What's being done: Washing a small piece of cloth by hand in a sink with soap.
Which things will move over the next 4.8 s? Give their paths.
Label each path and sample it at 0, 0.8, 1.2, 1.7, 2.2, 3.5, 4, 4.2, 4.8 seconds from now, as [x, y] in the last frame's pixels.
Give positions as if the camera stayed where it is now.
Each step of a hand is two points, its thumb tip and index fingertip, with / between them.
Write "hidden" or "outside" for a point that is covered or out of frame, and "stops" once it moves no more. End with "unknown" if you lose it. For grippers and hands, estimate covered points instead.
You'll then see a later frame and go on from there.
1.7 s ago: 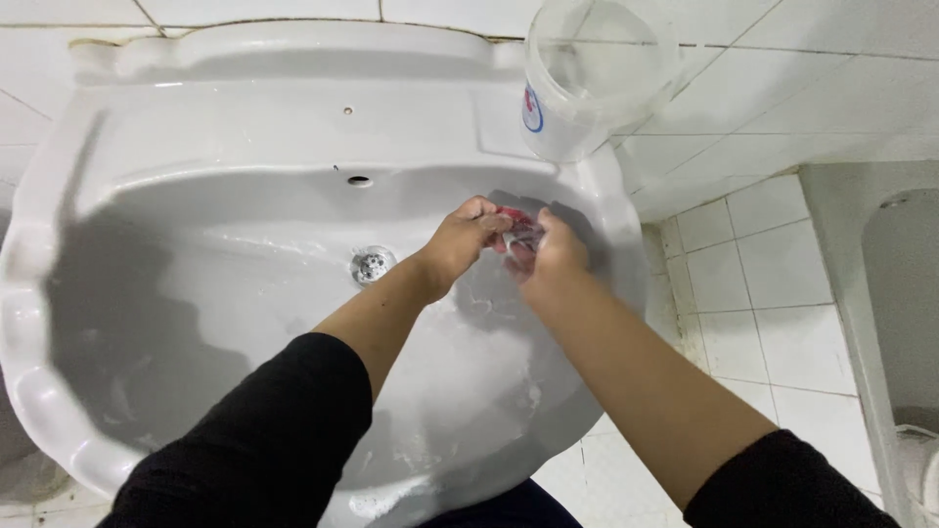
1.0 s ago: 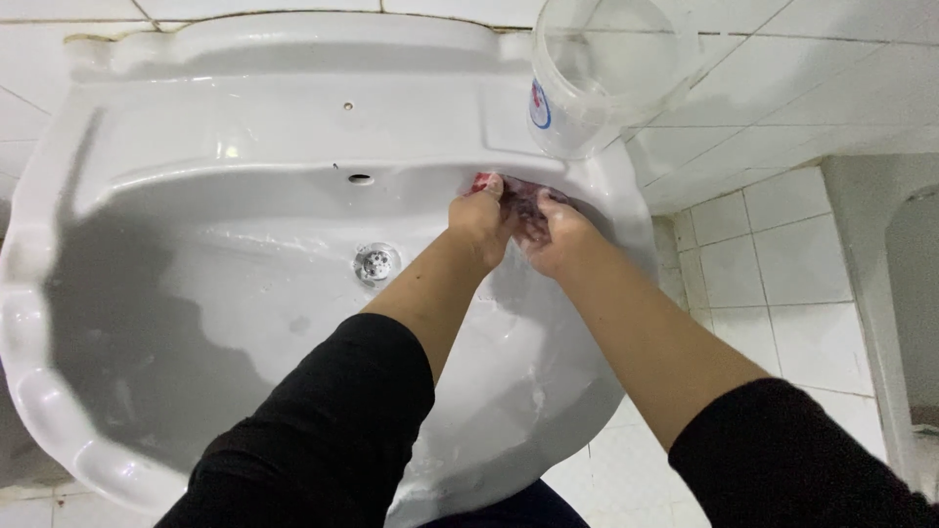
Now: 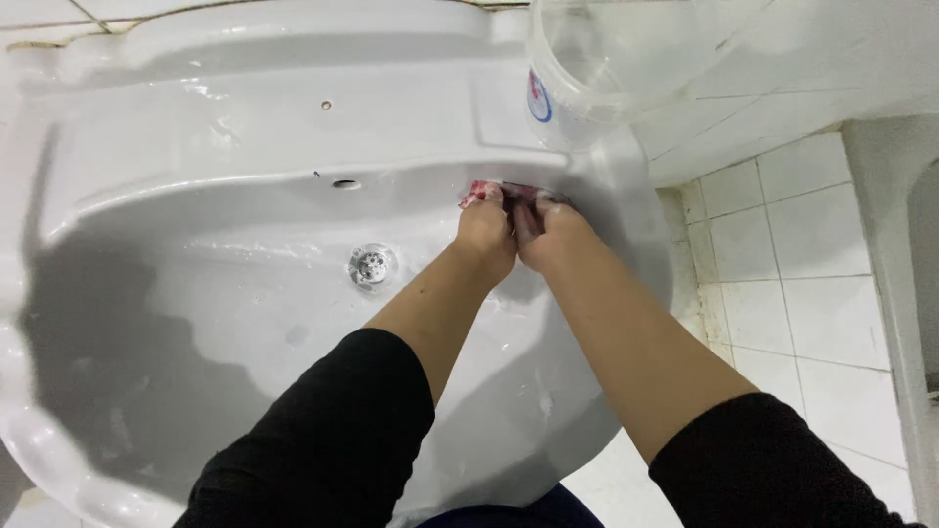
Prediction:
small red soapy cloth: [509, 194] [525, 139] [541, 155] [531, 178] [492, 221] [419, 98] [422, 120] [430, 137] [426, 191]
left hand: [490, 187]/[507, 188] [497, 123]/[480, 150] [522, 144]/[493, 164] [513, 174]/[497, 183] [471, 213]/[465, 222] [375, 82]/[366, 125] [385, 115]/[372, 141] [394, 141]/[385, 156] [398, 200]/[390, 207]
right hand: [549, 197]/[540, 195] [552, 117]/[535, 135] [571, 141]/[563, 166] [551, 173]/[548, 178] [505, 221]/[505, 227] [441, 85]/[456, 85] [446, 117]/[465, 119] [448, 137]/[466, 139] [438, 198]/[465, 180]

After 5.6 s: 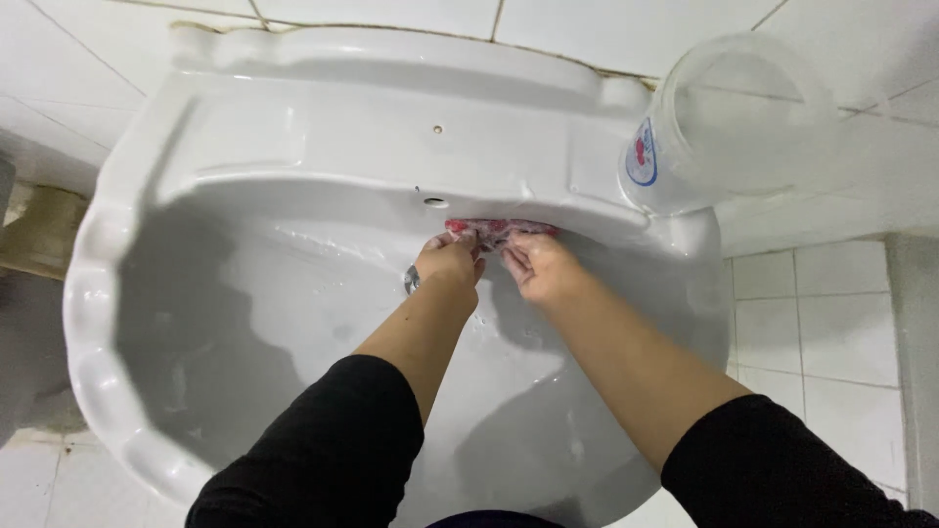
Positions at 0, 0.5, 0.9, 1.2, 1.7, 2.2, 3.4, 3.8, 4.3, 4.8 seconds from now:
small red soapy cloth: [496, 232] [468, 199] [453, 208] [428, 222] [413, 237] [406, 234] [413, 172] [416, 181] [407, 215] [414, 225]
left hand: [468, 233]/[465, 234] [431, 201]/[429, 207] [415, 212]/[413, 215] [390, 231]/[393, 229] [375, 237]/[376, 237] [376, 235]/[372, 234] [363, 167]/[366, 172] [367, 177]/[370, 182] [368, 210]/[369, 212] [373, 223]/[372, 219]
right hand: [513, 235]/[514, 230] [487, 207]/[499, 198] [471, 214]/[487, 208] [451, 230]/[465, 216] [434, 242]/[442, 235] [427, 247]/[440, 239] [443, 182]/[447, 172] [444, 190]/[454, 178] [435, 226]/[445, 214] [437, 235]/[446, 227]

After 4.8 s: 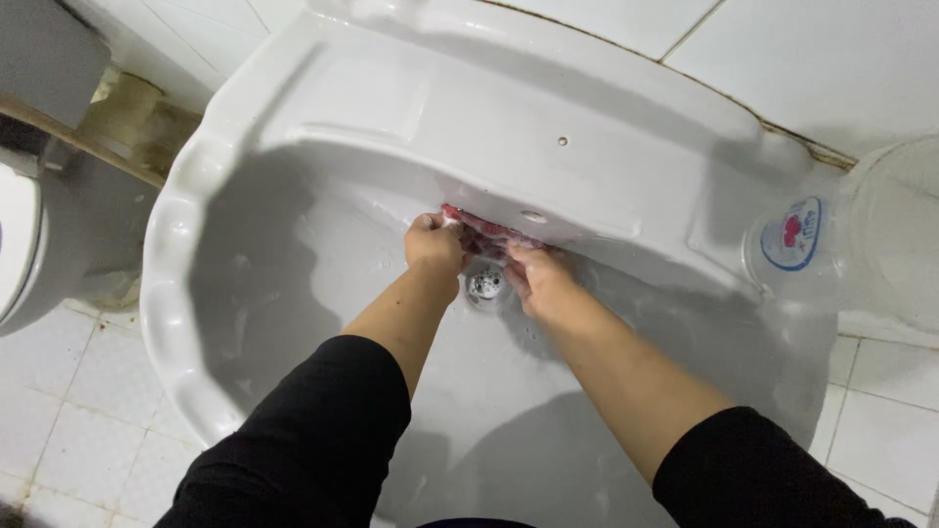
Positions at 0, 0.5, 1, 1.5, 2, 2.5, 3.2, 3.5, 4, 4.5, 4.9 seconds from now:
small red soapy cloth: [491, 233] [494, 211] [503, 173] [506, 189] [484, 217] [460, 230] [432, 221] [418, 187] [403, 147] [409, 156] [415, 176]
left hand: [455, 227]/[454, 221] [461, 201]/[459, 206] [458, 159]/[459, 166] [475, 184]/[454, 180] [451, 210]/[430, 208] [424, 227]/[409, 224] [393, 218]/[383, 213] [366, 184]/[355, 184] [337, 128]/[331, 153] [347, 140]/[349, 156] [364, 165]/[374, 187]
right hand: [510, 246]/[520, 238] [514, 227]/[521, 221] [526, 188]/[529, 179] [527, 201]/[540, 193] [506, 230]/[518, 218] [491, 238]/[499, 235] [465, 228]/[479, 220] [456, 195]/[474, 188] [444, 151]/[469, 150] [445, 166]/[470, 169] [447, 183]/[462, 186]

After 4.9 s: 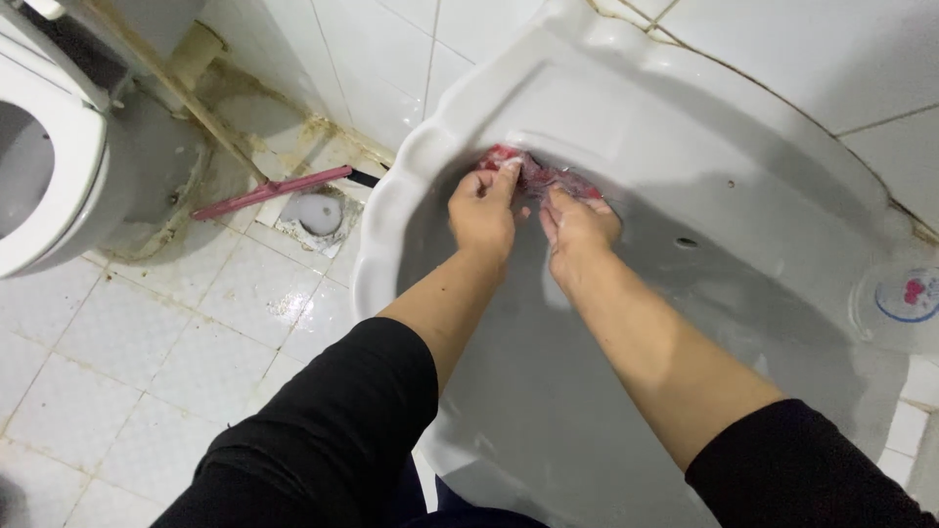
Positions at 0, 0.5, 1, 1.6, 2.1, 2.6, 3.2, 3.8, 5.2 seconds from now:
small red soapy cloth: [538, 177] [525, 198] [516, 195] [505, 180] [504, 216] [513, 286] [552, 208] [571, 101] [591, 34]
left hand: [513, 162]/[512, 181] [503, 191]/[506, 209] [497, 188]/[501, 211] [486, 170]/[484, 205] [490, 212]/[480, 228] [485, 270]/[481, 231] [549, 185]/[515, 163] [547, 103]/[555, 30] [571, 88]/[578, 27]
right hand: [555, 187]/[564, 191] [535, 213]/[547, 212] [530, 205]/[542, 201] [514, 185]/[525, 190] [517, 221]/[526, 232] [517, 310]/[536, 266] [567, 208]/[580, 188] [599, 113]/[620, 63] [526, 142]/[609, 16]

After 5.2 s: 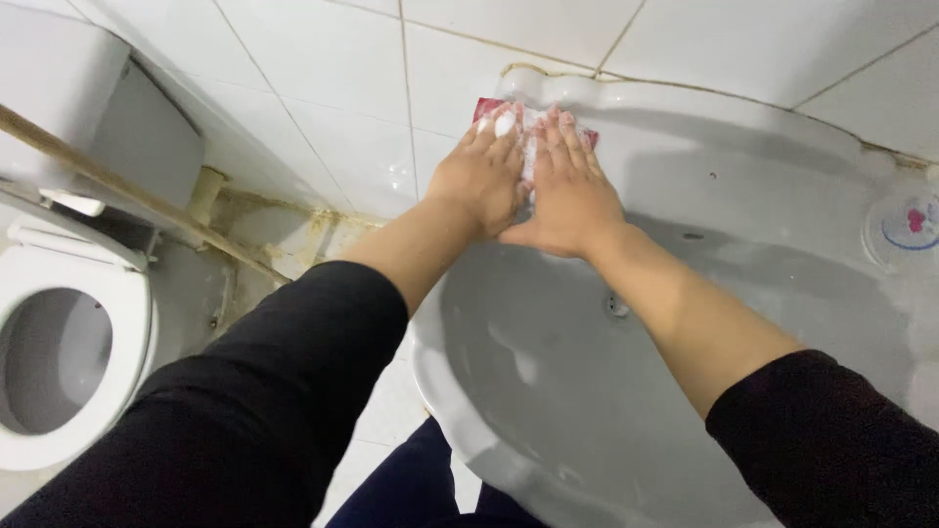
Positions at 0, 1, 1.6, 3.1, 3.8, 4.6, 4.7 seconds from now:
small red soapy cloth: [531, 139] [528, 146] [537, 90] [464, 244] [436, 243] [419, 220] [422, 225]
left hand: [527, 185]/[519, 133] [523, 141]/[476, 143] [529, 85]/[489, 84] [434, 241]/[432, 236] [433, 245]/[399, 239] [398, 249]/[429, 214] [406, 256]/[432, 222]
right hand: [500, 239]/[541, 122] [522, 170]/[572, 128] [525, 121]/[579, 65] [457, 270]/[503, 247] [440, 257]/[493, 239] [414, 237]/[472, 199] [415, 240]/[466, 205]

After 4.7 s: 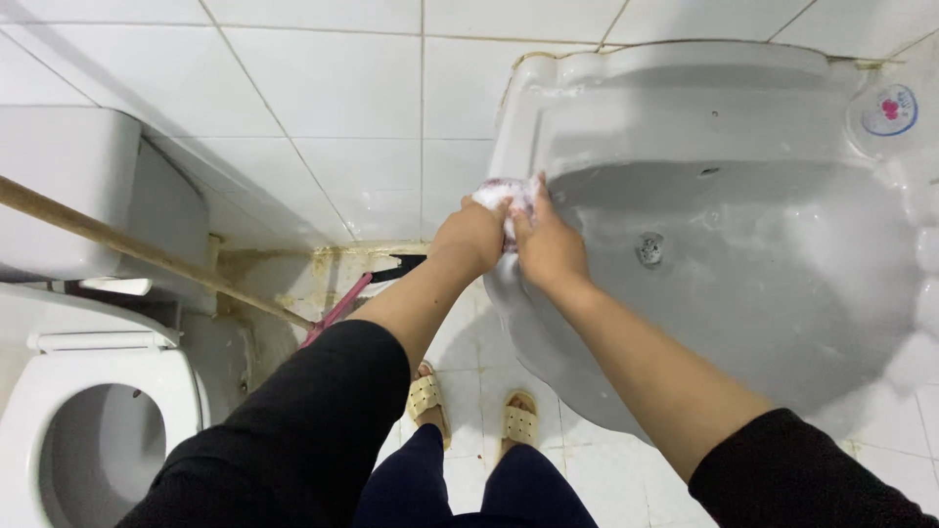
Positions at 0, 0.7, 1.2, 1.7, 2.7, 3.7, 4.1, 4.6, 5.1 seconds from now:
small red soapy cloth: [508, 201] [479, 230] [487, 213] [495, 202] [488, 302] [486, 241] [475, 250] [482, 303] [478, 313]
left hand: [497, 233]/[508, 199] [485, 250]/[480, 227] [494, 208]/[456, 222] [497, 200]/[458, 208] [474, 286]/[479, 292] [490, 241]/[459, 246] [482, 266]/[475, 244] [481, 316]/[480, 281] [475, 301]/[487, 316]
right hand: [514, 213]/[545, 172] [485, 230]/[499, 248] [497, 219]/[506, 229] [504, 210]/[510, 222] [491, 301]/[487, 314] [494, 257]/[512, 242] [492, 259]/[509, 244] [499, 308]/[504, 297] [497, 323]/[504, 287]

